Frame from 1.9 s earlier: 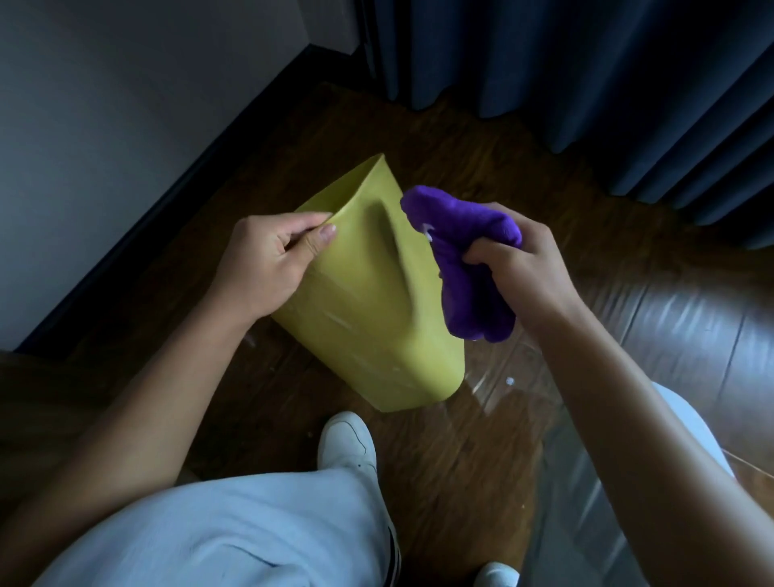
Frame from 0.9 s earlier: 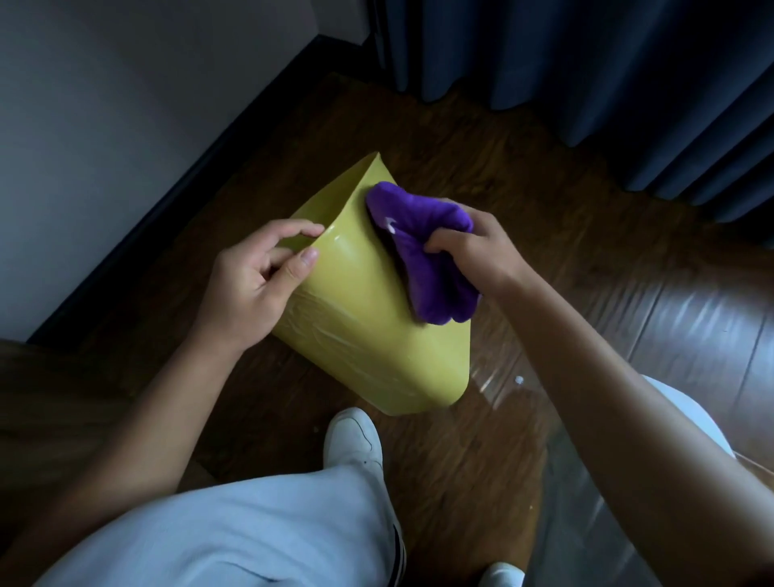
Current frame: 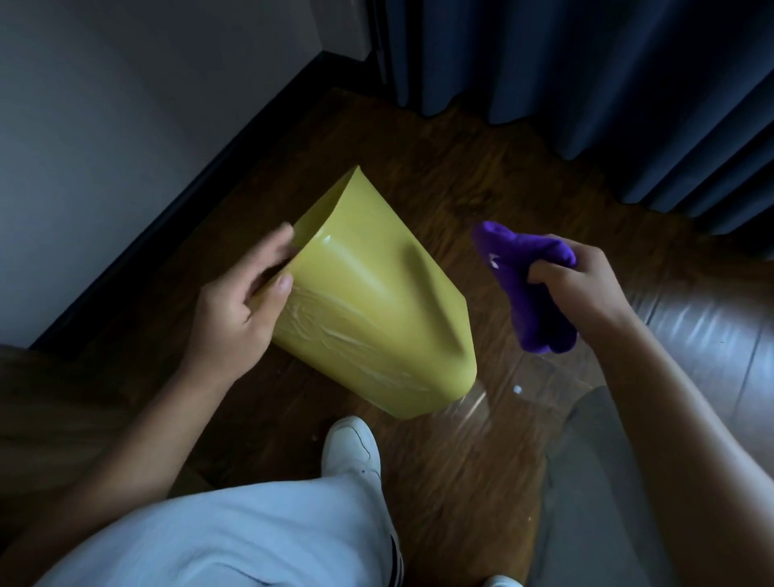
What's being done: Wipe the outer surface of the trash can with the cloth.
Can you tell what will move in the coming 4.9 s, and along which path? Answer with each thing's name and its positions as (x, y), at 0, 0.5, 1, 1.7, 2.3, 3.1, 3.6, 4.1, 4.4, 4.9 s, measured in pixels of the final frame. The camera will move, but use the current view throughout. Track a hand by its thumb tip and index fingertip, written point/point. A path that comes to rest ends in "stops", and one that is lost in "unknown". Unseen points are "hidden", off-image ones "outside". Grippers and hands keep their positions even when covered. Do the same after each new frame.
yellow plastic trash can: (373, 300) (374, 309) (380, 282) (369, 321) (342, 305) (380, 285) (372, 300) (382, 278) (391, 283) (369, 277)
purple cloth: (528, 284) (518, 297) (527, 290) (382, 233) (372, 236) (496, 247) (351, 180) (465, 238) (540, 320) (506, 303)
left hand: (286, 278)/(282, 231) (304, 238)/(317, 196) (300, 256)/(305, 209) (300, 284)/(295, 245) (290, 271)/(285, 236) (299, 242)/(297, 212) (315, 222)/(315, 194) (302, 229)/(305, 198) (305, 230)/(313, 201) (283, 205)/(286, 184)
right hand: (529, 273)/(515, 250) (516, 282)/(507, 258) (528, 280)/(516, 257) (376, 228)/(380, 179) (349, 255)/(354, 223) (482, 257)/(508, 221) (345, 208)/(357, 165) (459, 253)/(477, 232) (549, 309)/(552, 301) (508, 274)/(511, 255)

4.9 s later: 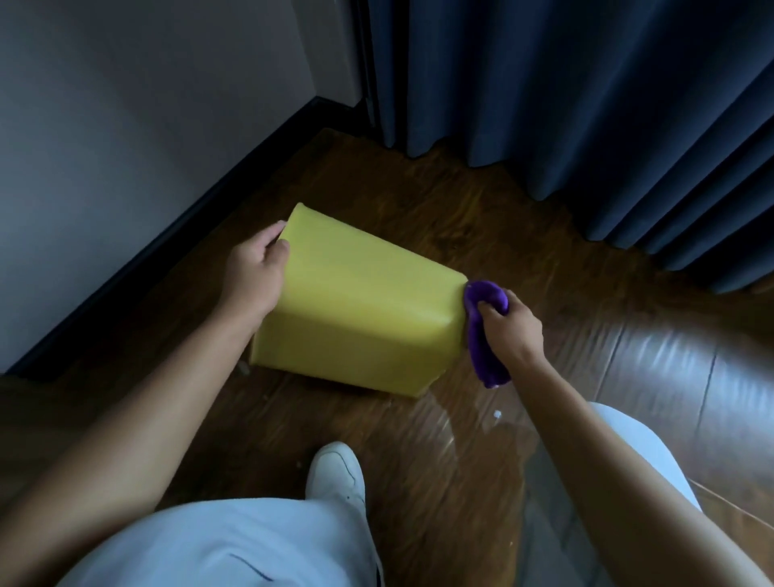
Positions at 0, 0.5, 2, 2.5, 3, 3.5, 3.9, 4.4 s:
yellow plastic trash can: (358, 305) (351, 310) (381, 303) (415, 327) (408, 319) (406, 318) (332, 267) (271, 303)
purple cloth: (484, 330) (503, 338) (467, 279) (472, 295) (470, 300) (500, 301) (428, 313) (336, 278)
left hand: (281, 238)/(283, 219) (260, 250)/(257, 235) (333, 263)/(327, 215) (400, 341)/(414, 274) (330, 292)/(319, 265) (313, 286)/(318, 273) (208, 265)/(211, 246) (137, 349)/(106, 314)
right hand: (485, 304)/(488, 286) (502, 308)/(508, 292) (476, 245)/(480, 205) (434, 226)/(445, 192) (443, 234)/(459, 231) (463, 241)/(464, 228) (401, 273)/(406, 210) (304, 243)/(287, 219)

